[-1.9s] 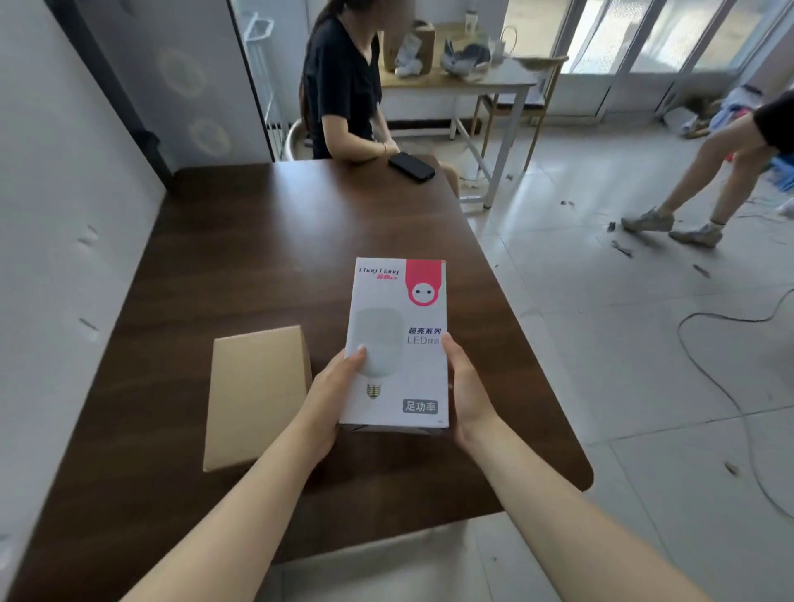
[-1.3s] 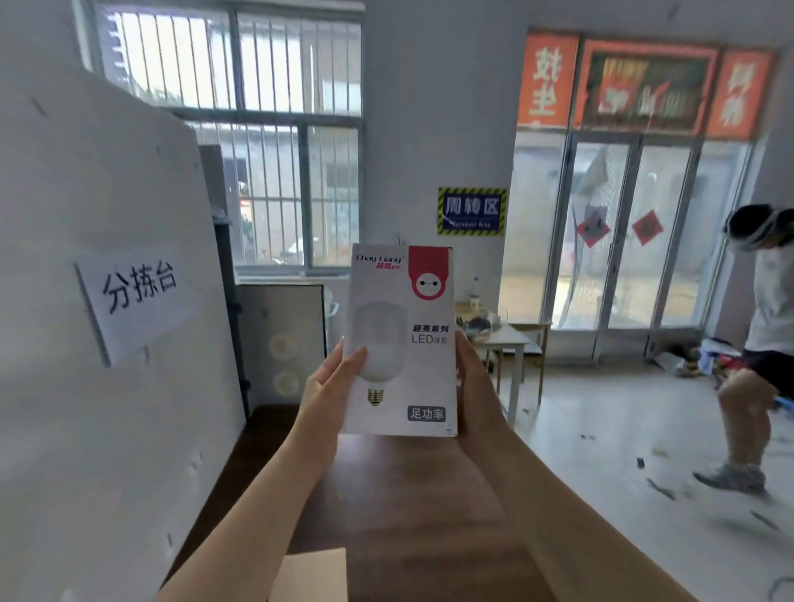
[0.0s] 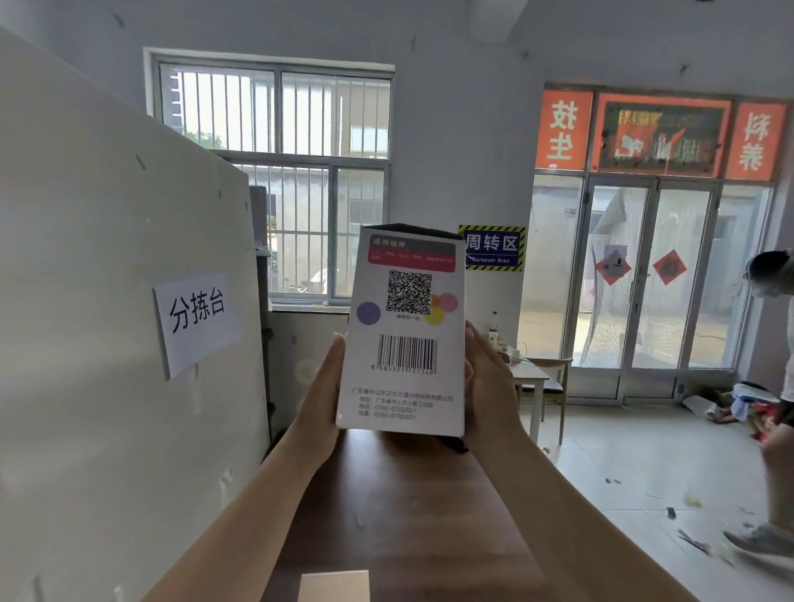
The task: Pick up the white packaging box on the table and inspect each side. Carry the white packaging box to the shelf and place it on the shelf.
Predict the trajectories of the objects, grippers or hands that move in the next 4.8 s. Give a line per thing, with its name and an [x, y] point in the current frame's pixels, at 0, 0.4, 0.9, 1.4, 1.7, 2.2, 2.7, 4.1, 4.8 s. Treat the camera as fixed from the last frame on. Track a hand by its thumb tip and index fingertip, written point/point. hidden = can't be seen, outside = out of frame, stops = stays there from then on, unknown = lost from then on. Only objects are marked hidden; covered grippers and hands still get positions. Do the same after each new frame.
white LED bulb box: [403, 331] [411, 340] [403, 338] [415, 344] [418, 358] [399, 362] [306, 343] hidden hidden
left hand: [357, 343]/[385, 337] [370, 352]/[392, 344] [342, 351]/[333, 301] [365, 350]/[351, 309] [366, 360]/[366, 316] [347, 365]/[353, 317] [259, 344]/[268, 296] unknown
right hand: [460, 331]/[446, 320] [469, 336]/[449, 335] [457, 356]/[478, 327] [457, 346]/[472, 312] [455, 357]/[464, 320] [442, 361]/[448, 318] [361, 353]/[368, 304] unknown

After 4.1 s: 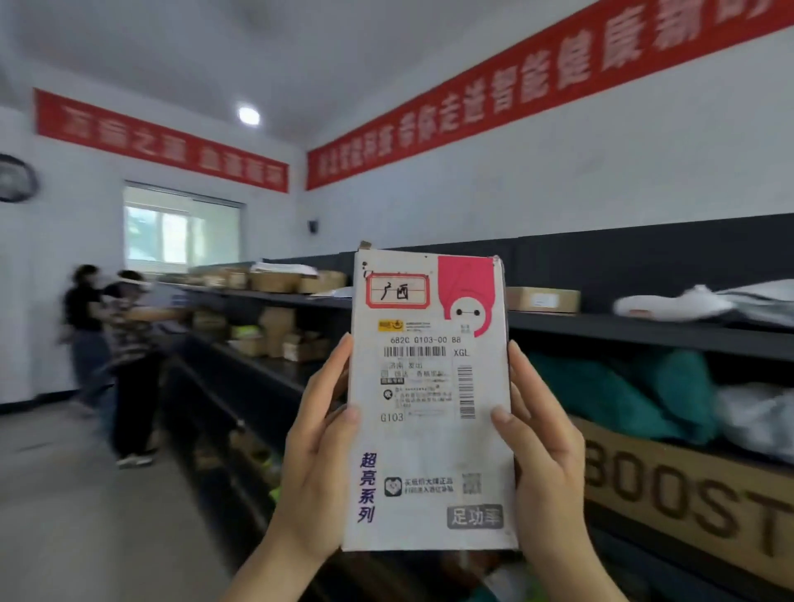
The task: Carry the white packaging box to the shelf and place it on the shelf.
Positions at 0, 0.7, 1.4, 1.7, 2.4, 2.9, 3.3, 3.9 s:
white LED bulb box: [429, 400] outside [78, 349] [60, 344] [20, 332] [33, 325] [3, 323] outside
left hand: [341, 411]/[341, 347] outside [14, 357]/[14, 316] [2, 350]/[2, 313] outside outside outside outside
right hand: [466, 416]/[487, 348] [62, 398]/[77, 341] [121, 352]/[123, 317] [102, 345]/[107, 316] [57, 332]/[61, 307] [65, 327]/[65, 305] [37, 326]/[37, 305] [27, 318]/[27, 304]

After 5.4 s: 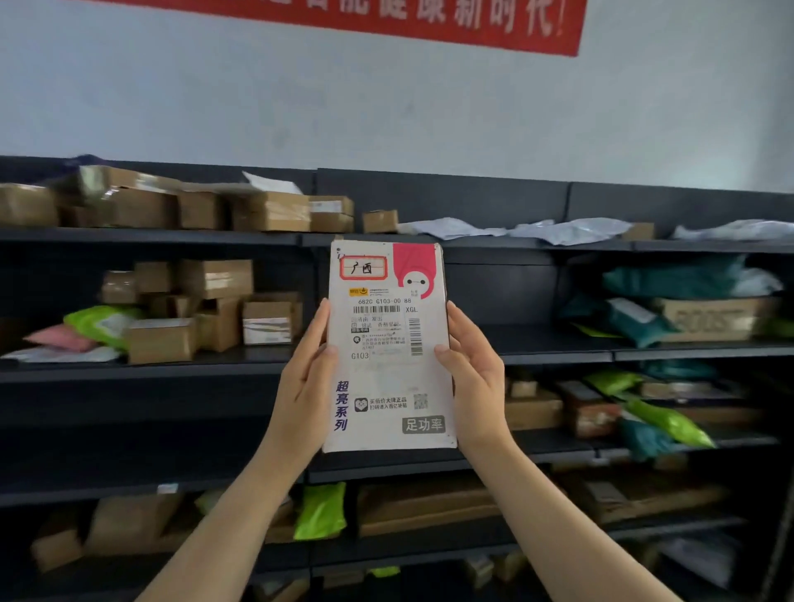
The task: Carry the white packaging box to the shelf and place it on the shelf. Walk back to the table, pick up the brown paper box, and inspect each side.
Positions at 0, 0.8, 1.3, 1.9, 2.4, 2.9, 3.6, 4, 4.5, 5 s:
white LED bulb box: [388, 345] [462, 308] [436, 312] [440, 302] [428, 298] [431, 311] [433, 320] stops
left hand: [345, 342]/[340, 297] [425, 306]/[425, 274] [408, 302]/[407, 279] [418, 291]/[418, 274] [409, 286]/[412, 273] [413, 295]/[417, 285] [406, 297]/[402, 298] [413, 291]/[409, 284] [409, 299]/[407, 289] [448, 294]/[444, 282]
right hand: [442, 346]/[446, 305] [490, 310]/[492, 282] [460, 308]/[461, 295] [458, 296]/[455, 285] [445, 288]/[438, 280] [446, 297]/[440, 295] [450, 302]/[447, 302] [460, 291]/[456, 284] [470, 298]/[467, 287] [523, 302]/[521, 290]

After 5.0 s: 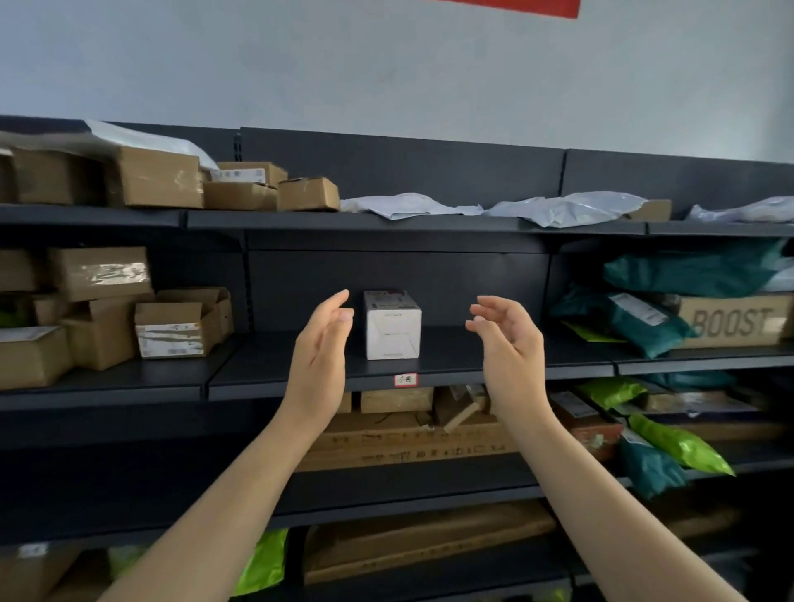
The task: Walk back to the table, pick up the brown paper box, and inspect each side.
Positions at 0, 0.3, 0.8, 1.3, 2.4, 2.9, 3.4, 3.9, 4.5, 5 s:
left hand: [355, 307]/[359, 284] [555, 310]/[562, 293] outside outside outside outside outside outside outside outside
right hand: [484, 318]/[483, 296] [715, 334]/[707, 311] unknown

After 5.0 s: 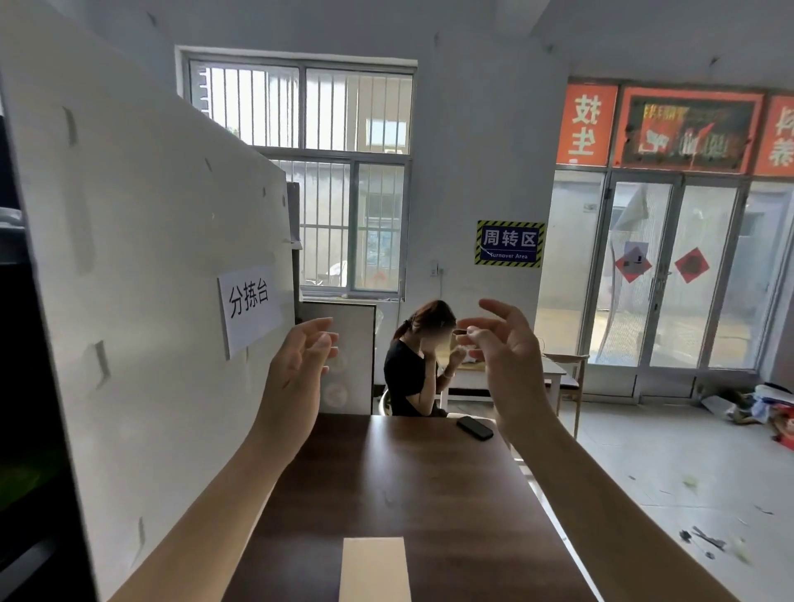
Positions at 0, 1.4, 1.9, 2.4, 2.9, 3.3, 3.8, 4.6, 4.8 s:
brown cardboard box: [375, 573] outside [389, 500] [405, 334] [404, 284] [398, 290] [404, 301] [406, 305] [399, 305]
left hand: [323, 335]/[336, 320] outside/[339, 599] [364, 492]/[352, 478] [378, 338]/[371, 314] [375, 293]/[366, 268] [357, 294]/[361, 273] [373, 287]/[369, 272] [361, 294]/[364, 266] [364, 297]/[357, 264]
right hand: [467, 328]/[471, 302] [400, 584]/[408, 588] [409, 484]/[405, 478] [428, 326]/[429, 316] [440, 277]/[427, 270] [425, 287]/[433, 283] [418, 292]/[425, 277] [434, 288]/[434, 268] [427, 291]/[433, 273]

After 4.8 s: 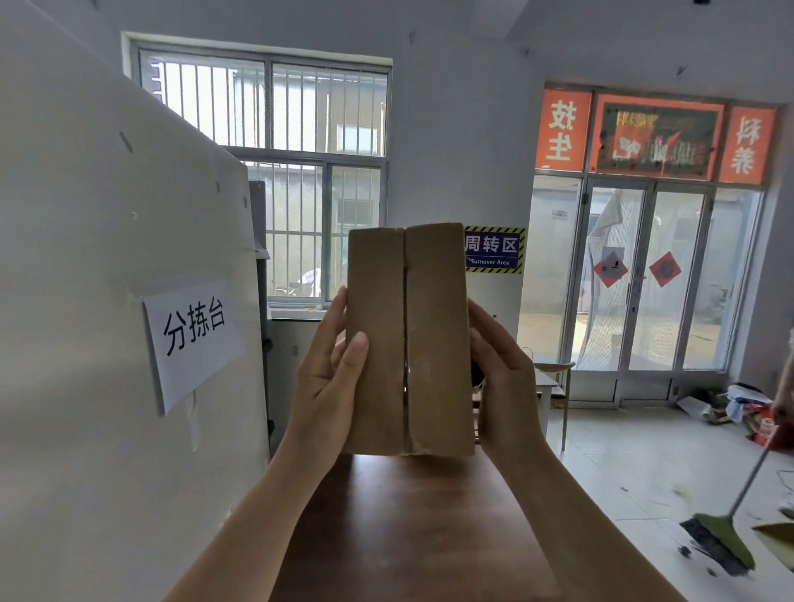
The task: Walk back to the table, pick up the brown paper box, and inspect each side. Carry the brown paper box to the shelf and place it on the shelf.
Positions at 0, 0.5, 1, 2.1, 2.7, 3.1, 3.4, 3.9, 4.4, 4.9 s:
brown cardboard box: [408, 340] [421, 347] [426, 342] [378, 345] [82, 532] hidden hidden hidden hidden hidden
left hand: [365, 339]/[351, 287] [357, 344]/[348, 300] [360, 324]/[379, 315] [314, 332]/[311, 293] unknown
right hand: [461, 326]/[463, 297] [466, 338]/[495, 285] [501, 323]/[489, 283] [435, 327]/[427, 293] [188, 419]/[151, 355] unknown

